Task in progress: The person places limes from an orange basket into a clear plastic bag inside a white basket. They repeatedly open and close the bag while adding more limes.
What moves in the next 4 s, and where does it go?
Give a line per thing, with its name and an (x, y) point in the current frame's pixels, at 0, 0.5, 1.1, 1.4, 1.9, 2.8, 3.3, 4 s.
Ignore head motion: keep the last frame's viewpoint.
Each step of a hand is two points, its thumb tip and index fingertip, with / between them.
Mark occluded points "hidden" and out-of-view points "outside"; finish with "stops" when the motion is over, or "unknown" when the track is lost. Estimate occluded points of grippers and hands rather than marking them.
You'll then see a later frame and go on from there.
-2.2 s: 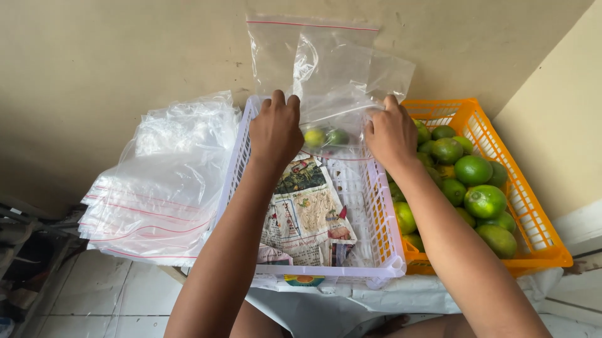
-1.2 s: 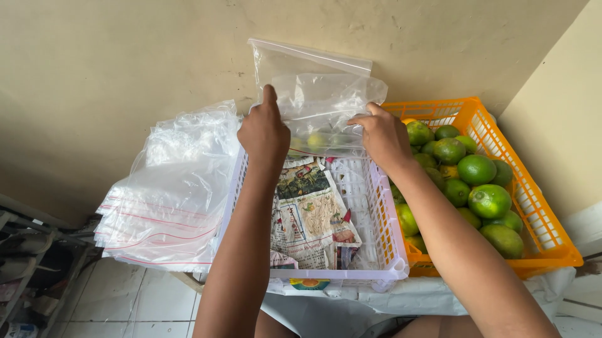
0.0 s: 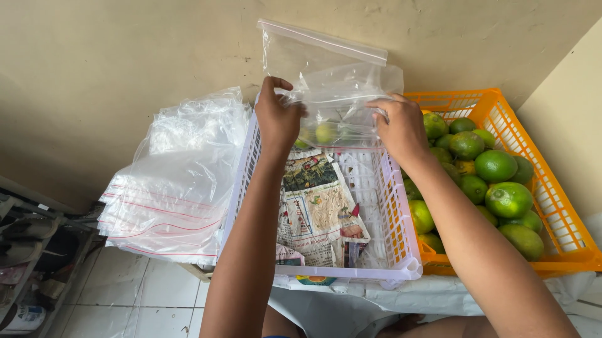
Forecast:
clear zip bag with red stripe: (340, 108) (342, 110) (335, 111) (341, 94) (334, 98) (339, 107) (335, 116) (340, 116)
left hand: (298, 106)/(287, 90) (297, 115)/(295, 93) (270, 111)/(283, 79) (272, 116)/(279, 76) (276, 107)/(277, 78) (290, 111)/(297, 105) (308, 101)/(295, 91) (291, 114)/(292, 107)
right hand: (375, 114)/(364, 108) (384, 116)/(381, 105) (381, 126)/(369, 99) (380, 120)/(375, 84) (378, 116)/(375, 110) (383, 117)/(372, 107) (367, 117)/(369, 110) (373, 109)/(378, 107)

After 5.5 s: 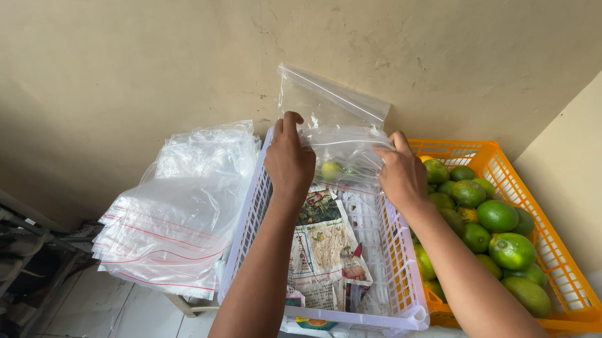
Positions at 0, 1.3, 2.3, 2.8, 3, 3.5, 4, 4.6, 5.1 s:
left hand: (297, 150)/(299, 125) (312, 156)/(318, 134) (314, 154)/(322, 134) (317, 156)/(322, 136) (311, 157)/(321, 143) (317, 155)/(322, 138) (318, 155)/(321, 138) (320, 147)/(310, 114) (301, 151)/(304, 135)
right hand: (388, 164)/(374, 153) (388, 164)/(381, 149) (381, 162)/(377, 146) (384, 162)/(379, 145) (383, 163)/(378, 146) (384, 164)/(378, 151) (393, 163)/(376, 153) (395, 166)/(383, 159) (384, 154)/(391, 153)

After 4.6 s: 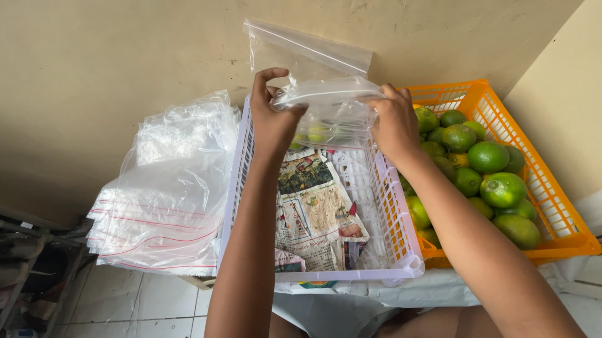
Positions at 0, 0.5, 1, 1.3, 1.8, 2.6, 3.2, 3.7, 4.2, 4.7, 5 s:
clear zip bag with red stripe: (331, 113) (337, 114) (340, 96) (332, 104) (329, 131) (324, 141) (324, 146) (320, 148) (326, 148) (321, 146) (319, 154)
left hand: (299, 108)/(282, 73) (280, 116)/(280, 98) (273, 104)/(292, 79) (266, 111)/(269, 66) (281, 135)/(277, 113) (270, 140)/(294, 98) (288, 146)/(294, 143) (284, 153)/(293, 143) (289, 150)/(299, 134) (279, 153)/(294, 138) (277, 158)/(289, 146)
right hand: (381, 118)/(368, 113) (368, 107)/(375, 105) (388, 111)/(380, 53) (387, 101)/(366, 101) (357, 131)/(344, 118) (377, 138)/(350, 126) (352, 142)/(346, 143) (369, 144)/(341, 140) (359, 141)/(343, 139) (367, 144)/(342, 134) (365, 151)/(331, 149)

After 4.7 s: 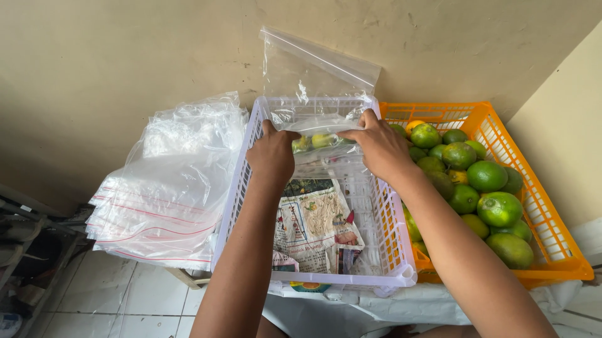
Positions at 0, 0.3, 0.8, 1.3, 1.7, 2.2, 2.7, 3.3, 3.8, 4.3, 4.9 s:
clear zip bag with red stripe: (325, 152) (322, 160) (330, 164) (332, 164) (332, 163) (326, 165) (323, 168) (325, 167) (326, 168) (326, 166) (329, 164)
dark green lime: hidden hidden hidden (395, 138) (399, 130) (332, 153) (338, 174) (336, 168) (335, 169) stops
left hand: (283, 155)/(298, 142) (280, 161)/(293, 149) (290, 161)/(289, 157) (296, 160)/(291, 153) (293, 161)/(293, 150) (292, 160)/(303, 143) (309, 163)/(310, 145) (313, 167)/(311, 149) (312, 166)/(309, 149) stops
right hand: (369, 153)/(345, 142) (366, 160)/(334, 156) (396, 133)/(400, 112) (394, 152)/(396, 131) (397, 143)/(398, 113) (336, 170)/(317, 147) (342, 187)/(326, 172) (346, 178)/(332, 175) (342, 182)/(340, 184) (340, 179)/(336, 170) (348, 146)/(349, 144)

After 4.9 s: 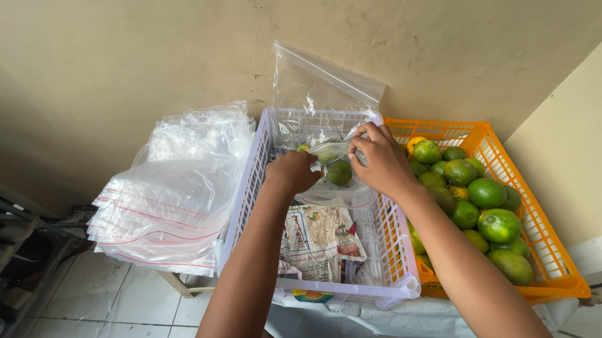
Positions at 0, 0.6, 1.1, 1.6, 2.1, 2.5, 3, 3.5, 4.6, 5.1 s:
clear zip bag with red stripe: (335, 175) (334, 171) (334, 168) (334, 169) (331, 168) (335, 162) (336, 163) (332, 160) (332, 167) (337, 162)
dark green lime: (339, 173) (339, 173) (339, 173) (331, 194) (331, 190) (338, 183) (329, 186) (330, 187) (325, 192) (366, 189)
left hand: (316, 173)/(314, 159) (300, 168)/(313, 161) (299, 156)/(305, 151) (297, 161)/(301, 158) (292, 144)/(303, 150) (292, 145)/(309, 151) (296, 153)/(299, 151) (285, 153)/(303, 133) (292, 159)/(294, 156) (298, 145)/(299, 134)
right hand: (355, 158)/(355, 156) (373, 166)/(352, 164) (354, 156)/(345, 146) (377, 153)/(370, 150) (370, 168)/(364, 168) (382, 158)/(365, 143) (376, 159)/(360, 152) (367, 155)/(353, 136) (369, 163)/(360, 151) (391, 153)/(378, 149)

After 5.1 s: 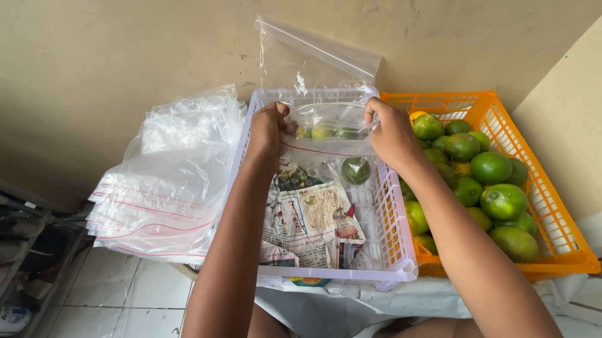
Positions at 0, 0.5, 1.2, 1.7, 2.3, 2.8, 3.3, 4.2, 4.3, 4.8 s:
clear zip bag with red stripe: (327, 143) (326, 147) (326, 159) (325, 158) (326, 149) (325, 158) (332, 152) (323, 149) (324, 152) (326, 157)
dark green lime: (356, 170) (351, 174) (339, 177) (328, 172) (330, 163) (328, 181) (328, 180) (324, 176) (323, 177) (326, 183)
left hand: (285, 127)/(285, 115) (286, 151)/(286, 141) (278, 163)/(278, 156) (284, 162)/(287, 153) (284, 151)/(285, 142) (284, 158)/(279, 138) (294, 153)/(304, 157) (278, 144)/(286, 140) (278, 145)/(288, 141) (287, 151)/(295, 143)
right hand: (384, 130)/(369, 126) (369, 145)/(350, 132) (361, 138)/(352, 136) (356, 147)/(349, 140) (366, 148)/(344, 129) (366, 145)/(349, 139) (372, 142)/(351, 135) (372, 146)/(352, 142) (372, 147)/(353, 145) (365, 139)/(356, 151)

